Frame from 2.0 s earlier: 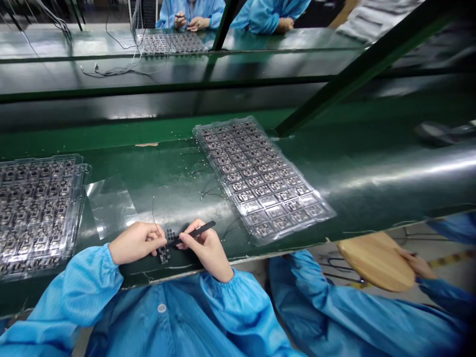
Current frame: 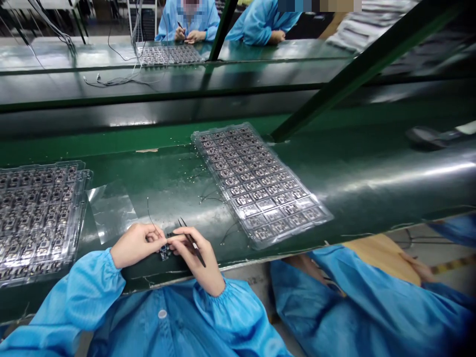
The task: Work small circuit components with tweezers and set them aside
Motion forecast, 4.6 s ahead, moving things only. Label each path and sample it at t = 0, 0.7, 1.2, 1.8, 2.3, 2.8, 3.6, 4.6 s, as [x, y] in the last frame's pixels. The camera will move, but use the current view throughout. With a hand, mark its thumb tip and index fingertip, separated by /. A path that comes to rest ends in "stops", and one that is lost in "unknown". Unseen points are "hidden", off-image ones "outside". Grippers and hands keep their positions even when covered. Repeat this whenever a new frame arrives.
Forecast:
black tweezers: [192, 243] [193, 243] [300, 218] [307, 196] [315, 198] [219, 242] [201, 236] [195, 240]
small circuit board with wire: [165, 252] [167, 252] [129, 210] stops
small circuit board with wire: hidden hidden hidden [293, 201] [300, 203] [186, 246] [175, 236] [170, 243]
left hand: [168, 241]/[164, 245] [164, 244]/[165, 244] [127, 205]/[126, 204] unknown
right hand: [176, 239]/[175, 234] [173, 244]/[177, 234] [289, 205]/[281, 201] [302, 202]/[298, 191] [314, 204]/[310, 192] [200, 243]/[202, 236] [175, 237]/[184, 227] [170, 245]/[178, 234]

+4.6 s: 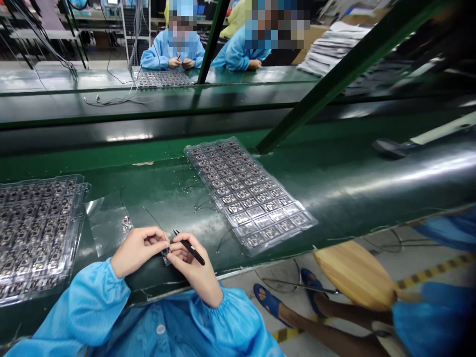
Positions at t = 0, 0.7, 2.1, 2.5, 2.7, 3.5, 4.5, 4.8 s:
black tweezers: [190, 249] [194, 248] [191, 240] [190, 238] [192, 237] [196, 251] stops
small circuit board with wire: [166, 253] [169, 255] [157, 272] [156, 272] [156, 272] [163, 259] stops
left hand: [169, 243]/[167, 246] [168, 244]/[167, 248] [161, 261]/[160, 267] [161, 261]/[163, 268] [161, 261]/[162, 267] [168, 246]/[161, 252] stops
right hand: [166, 255]/[174, 243] [170, 248]/[179, 242] [176, 236]/[183, 243] [175, 235]/[182, 242] [179, 232]/[185, 239] [181, 244]/[186, 251] stops

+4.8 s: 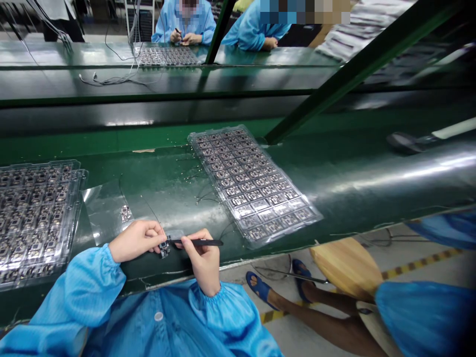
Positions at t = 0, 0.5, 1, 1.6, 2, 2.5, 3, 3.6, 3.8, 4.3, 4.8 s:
black tweezers: [198, 243] [197, 243] [192, 242] [188, 239] [263, 243] [261, 192] [263, 190] [197, 232] [200, 223] [189, 233] [186, 233]
small circuit board with wire: [164, 249] [163, 247] [163, 248] [163, 248] [113, 220] stops
small circuit board with wire: hidden hidden hidden hidden hidden [244, 202] [254, 195] [171, 240] [164, 220] [166, 237] [164, 242]
left hand: [170, 238]/[162, 241] [167, 235]/[161, 240] [168, 238]/[163, 243] [164, 239]/[163, 241] [112, 210]/[110, 211] [116, 192]/[111, 185] [113, 191]/[105, 175] [174, 240]/[174, 235] [166, 224]/[160, 222] [167, 233]/[166, 229] [165, 230]/[164, 231]
right hand: [182, 235]/[187, 242] [184, 235]/[187, 244] [170, 240]/[174, 235] [172, 239]/[175, 232] [257, 229]/[242, 215] [241, 201]/[242, 189] [262, 198]/[258, 181] [178, 235]/[177, 218] [183, 220]/[187, 207] [168, 237]/[176, 223] [166, 237]/[175, 223]

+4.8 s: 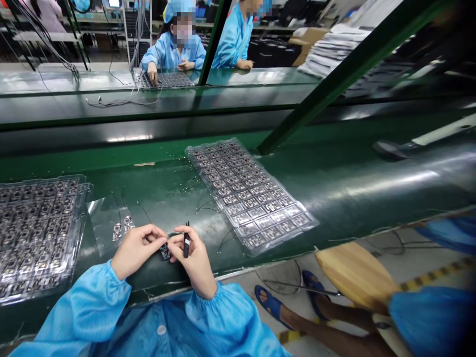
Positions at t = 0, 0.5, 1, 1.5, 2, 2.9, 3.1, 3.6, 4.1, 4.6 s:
black tweezers: [187, 241] [190, 245] [200, 243] [190, 235] [187, 236] [186, 236] [188, 234] [199, 244] [193, 249] [193, 249]
small circuit board with wire: [166, 251] [167, 252] [158, 262] [156, 274] [156, 274] [155, 275] [155, 276] [159, 255] stops
left hand: [166, 239]/[165, 240] [169, 242]/[167, 247] [161, 248]/[157, 257] [162, 264]/[160, 272] [162, 264]/[160, 271] [161, 265]/[160, 272] [161, 264]/[160, 272] [161, 242]/[158, 248] stops
right hand: [168, 245]/[175, 232] [169, 244]/[178, 236] [189, 237]/[182, 235] [175, 233]/[182, 238] [173, 234]/[180, 241] [171, 233]/[179, 240] [174, 231]/[182, 237] [189, 235]/[194, 243] [178, 243]/[185, 249] [178, 243]/[184, 250]

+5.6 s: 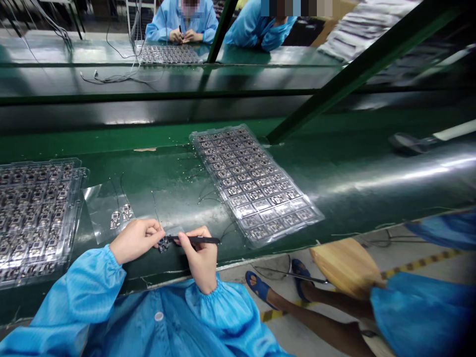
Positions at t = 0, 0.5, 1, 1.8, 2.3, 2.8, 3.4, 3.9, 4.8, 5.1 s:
black tweezers: [196, 240] [197, 239] [191, 238] [193, 235] [293, 221] [292, 189] [222, 233] [195, 229] [192, 236] [203, 234]
small circuit board with wire: [162, 244] [162, 242] [165, 243] [165, 249] hidden hidden [100, 202] stops
small circuit board with wire: hidden hidden hidden hidden hidden [277, 196] [180, 238] [169, 227] [167, 243] [163, 238]
right hand: [180, 232]/[185, 240] [182, 231]/[187, 240] [169, 236]/[174, 231] [168, 241]/[175, 231] [269, 208]/[273, 206] [280, 196]/[285, 186] [200, 234]/[202, 225] [172, 229]/[181, 218] [168, 235]/[176, 229] [191, 225]/[185, 221]

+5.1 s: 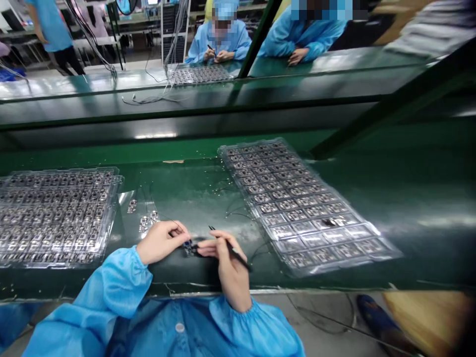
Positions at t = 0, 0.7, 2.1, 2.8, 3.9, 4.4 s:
black tweezers: [231, 249] [221, 239] [225, 249] [222, 251] [224, 250] [217, 251]
small circuit board with wire: [189, 247] [183, 266] [184, 259] [187, 258] stops
left hand: [187, 235]/[186, 239] [188, 259]/[185, 264] [188, 247]/[184, 253] [191, 244]/[186, 251] stops
right hand: [219, 237]/[212, 233] [209, 235]/[209, 242] [213, 242]/[217, 251] [206, 242]/[211, 251] [210, 241]/[212, 252] [197, 246]/[199, 242]

